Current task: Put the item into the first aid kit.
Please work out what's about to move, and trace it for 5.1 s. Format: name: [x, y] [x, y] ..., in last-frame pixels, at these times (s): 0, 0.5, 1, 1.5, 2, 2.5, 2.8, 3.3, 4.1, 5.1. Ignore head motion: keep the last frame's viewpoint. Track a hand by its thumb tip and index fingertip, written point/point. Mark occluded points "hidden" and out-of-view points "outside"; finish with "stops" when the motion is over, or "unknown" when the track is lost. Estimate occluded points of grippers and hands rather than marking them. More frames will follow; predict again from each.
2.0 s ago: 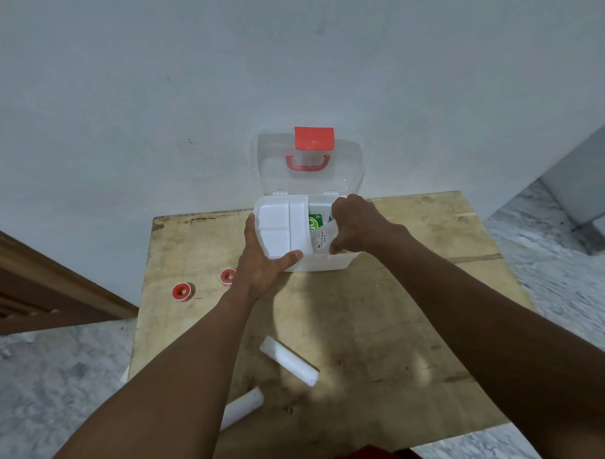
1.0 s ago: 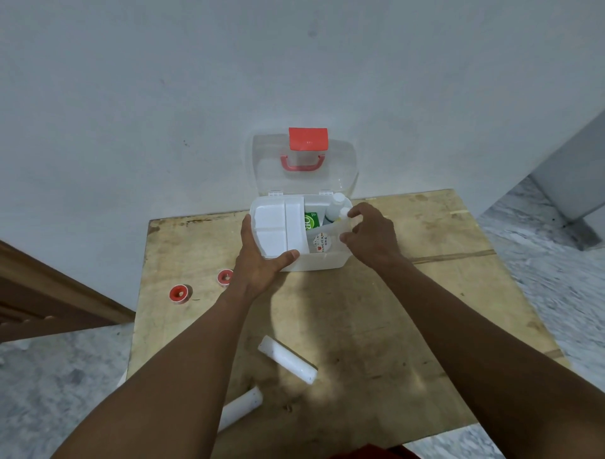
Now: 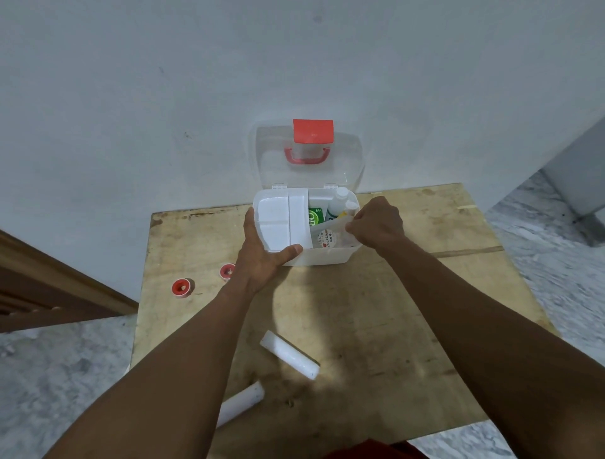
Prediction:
white printed packet: [330, 233] [325, 235] [325, 230] [318, 223] hidden hidden hidden hidden hidden hidden
yellow bottle with white cap: [347, 213] [347, 213] [347, 213] [347, 213] [347, 213] [347, 213] [347, 213] [336, 232] [344, 228] [344, 224]
right hand: [350, 228]/[358, 220] [340, 225]/[347, 218] [340, 218]/[345, 215] [342, 213]/[338, 199] [319, 216]/[318, 202] [316, 222]/[315, 214] [309, 223]/[313, 218] [358, 227]/[348, 220] [352, 220]/[361, 204] [283, 330]/[291, 317]

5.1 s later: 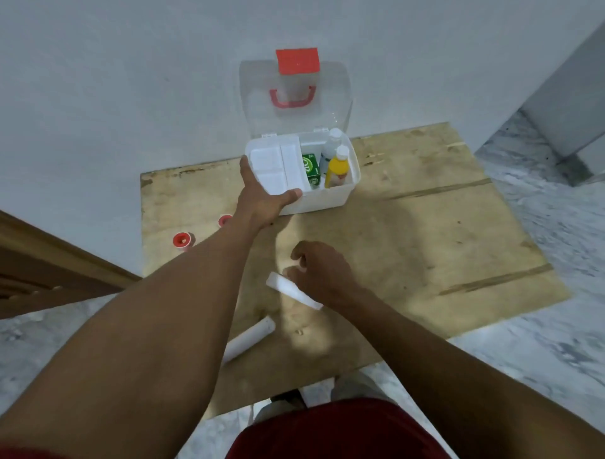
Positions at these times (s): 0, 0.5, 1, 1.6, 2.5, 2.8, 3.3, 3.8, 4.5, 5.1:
white gauze roll: [293, 291] [250, 318] [291, 272] [339, 217] [340, 159] [337, 169] [327, 181] [333, 184] [337, 178] [337, 178]
white gauze roll: [249, 338] [249, 338] [236, 363] [331, 226] [329, 169] hidden hidden hidden hidden hidden
left hand: [298, 191]/[243, 157] [298, 190]/[242, 158] [298, 191]/[243, 158] [301, 192]/[251, 154] [303, 187]/[264, 150] stops
right hand: [287, 267]/[293, 256] [250, 323]/[245, 313] [234, 360]/[229, 332] [326, 231]/[336, 215] [325, 172]/[340, 151] [330, 177]/[338, 156] [333, 168]/[333, 173] [345, 173]/[346, 167] [317, 191]/[351, 121] [322, 196]/[335, 140]

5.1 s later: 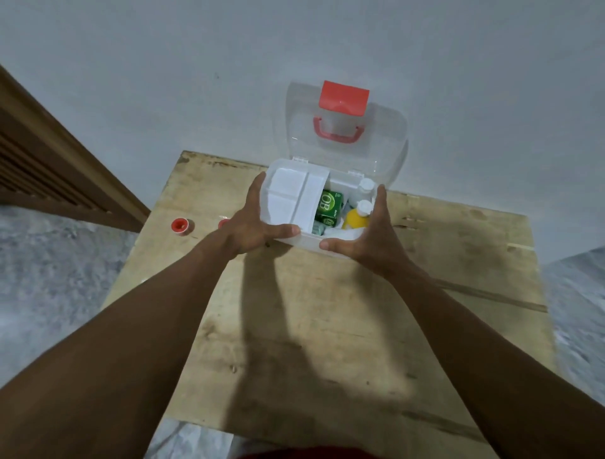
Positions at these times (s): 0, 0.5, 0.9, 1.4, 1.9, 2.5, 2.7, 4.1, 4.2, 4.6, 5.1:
translucent first aid kit with red handle: [324, 197] [322, 198] [320, 201] [322, 201] [323, 197] [325, 197] [324, 197] [316, 194] [315, 195] [313, 190] [318, 194]
white gauze roll: hidden [161, 283] [161, 283] [197, 279] [276, 195] [307, 204] [304, 205] [307, 200] stops
red and white tape roll: [223, 222] [223, 222] [223, 222] [223, 222] [223, 222] [223, 222] [223, 222] [223, 222] [223, 222] [223, 222] [251, 234]
left hand: [301, 228]/[278, 176] [303, 231]/[251, 185] [198, 269]/[200, 275] [172, 287]/[183, 272] [281, 207]/[273, 177] [323, 196]/[309, 175] [321, 199]/[307, 176] [193, 219]/[184, 201] [199, 217]/[190, 203] [205, 210]/[204, 200] [262, 248]/[248, 220]
right hand: [317, 244]/[367, 190] [320, 241]/[366, 187] [321, 243]/[358, 188] [328, 242]/[354, 186] [321, 245]/[364, 184] [322, 240]/[372, 182] [322, 242]/[373, 180] [316, 242]/[352, 177] [317, 243]/[356, 175] [311, 237]/[358, 174] [324, 241]/[354, 178]

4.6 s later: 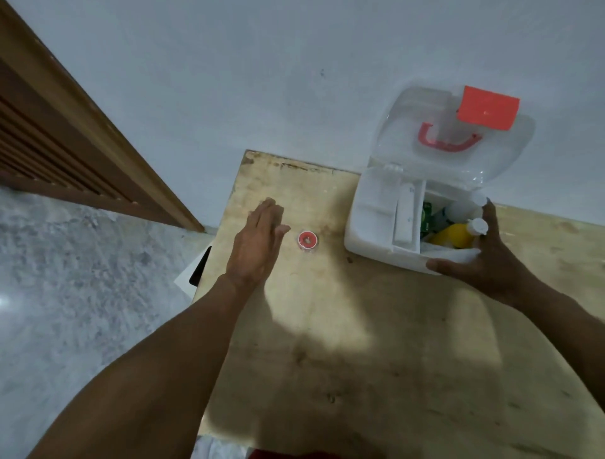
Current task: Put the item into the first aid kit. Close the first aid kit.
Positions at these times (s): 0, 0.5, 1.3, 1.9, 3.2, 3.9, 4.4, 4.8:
translucent first aid kit with red handle: [420, 208] [423, 212] [428, 212] [425, 212] [420, 211] [432, 213] [427, 213] [425, 216]
red and white tape roll: hidden hidden [344, 218] hidden hidden [373, 235] stops
red and white tape roll: [307, 240] [332, 248] [348, 198] [376, 181] [388, 189] stops
left hand: [286, 224]/[280, 210] [349, 266]/[329, 233] [365, 207]/[354, 187] [388, 191]/[383, 174] [419, 224]/[385, 175] [423, 258]/[393, 199] [417, 256]/[379, 195] [413, 256]/[374, 197]
right hand: [431, 266]/[469, 190] [429, 264]/[471, 196] [432, 268]/[467, 200] [431, 267]/[471, 193] [425, 264]/[461, 197] [432, 267]/[480, 192] [489, 153]/[502, 93] [494, 138]/[494, 132]

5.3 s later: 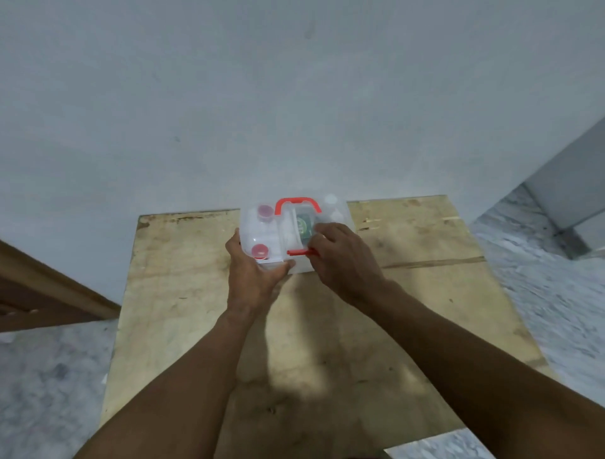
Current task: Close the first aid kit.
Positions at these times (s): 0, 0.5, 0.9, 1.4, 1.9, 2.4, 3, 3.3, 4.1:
translucent first aid kit with red handle: [296, 230] [296, 229] [296, 233] [295, 232] [300, 236] [301, 238] [298, 232] [294, 220] [291, 214]
left hand: [296, 261]/[246, 231] [300, 261]/[251, 216] [296, 268]/[250, 216] [298, 266]/[260, 224] [296, 264]/[249, 229] [295, 261]/[250, 233] [293, 261]/[240, 225] [287, 247]/[240, 215] [287, 246]/[227, 211]
right hand: [314, 254]/[316, 250] [309, 267]/[312, 257] [311, 278]/[309, 262] [310, 267]/[333, 229] [308, 263]/[336, 228] [308, 260]/[334, 230] [308, 258]/[348, 211] [304, 249]/[342, 204] [305, 247]/[336, 197]

